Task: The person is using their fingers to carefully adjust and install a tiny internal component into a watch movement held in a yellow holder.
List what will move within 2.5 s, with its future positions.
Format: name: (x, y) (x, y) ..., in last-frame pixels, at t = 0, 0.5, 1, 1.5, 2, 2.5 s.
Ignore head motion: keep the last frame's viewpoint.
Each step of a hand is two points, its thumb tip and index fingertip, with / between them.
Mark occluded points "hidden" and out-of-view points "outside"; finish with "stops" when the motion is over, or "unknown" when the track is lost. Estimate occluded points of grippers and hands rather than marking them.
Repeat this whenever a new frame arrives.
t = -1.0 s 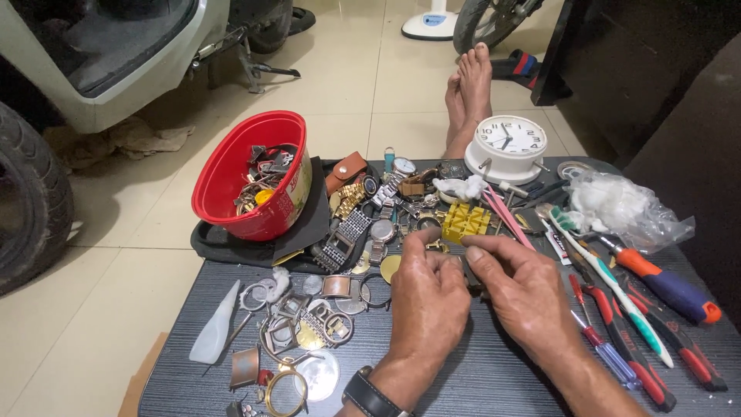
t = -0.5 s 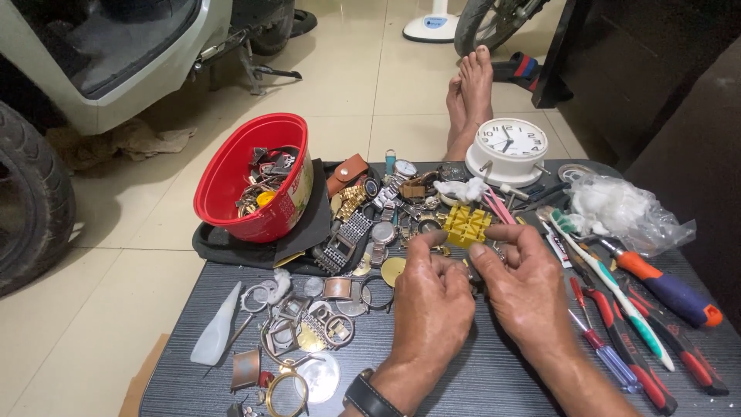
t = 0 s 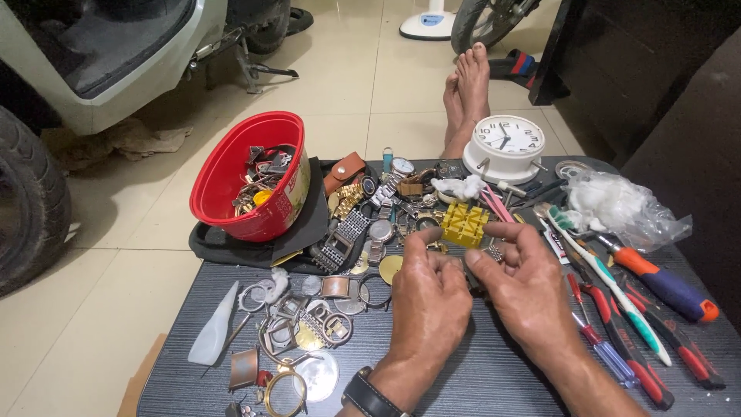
right hand: (477, 264)/(490, 228) (477, 262)/(489, 230) (482, 247)/(492, 233) (478, 256)/(490, 229) (472, 264)/(483, 235) (474, 263)/(478, 253)

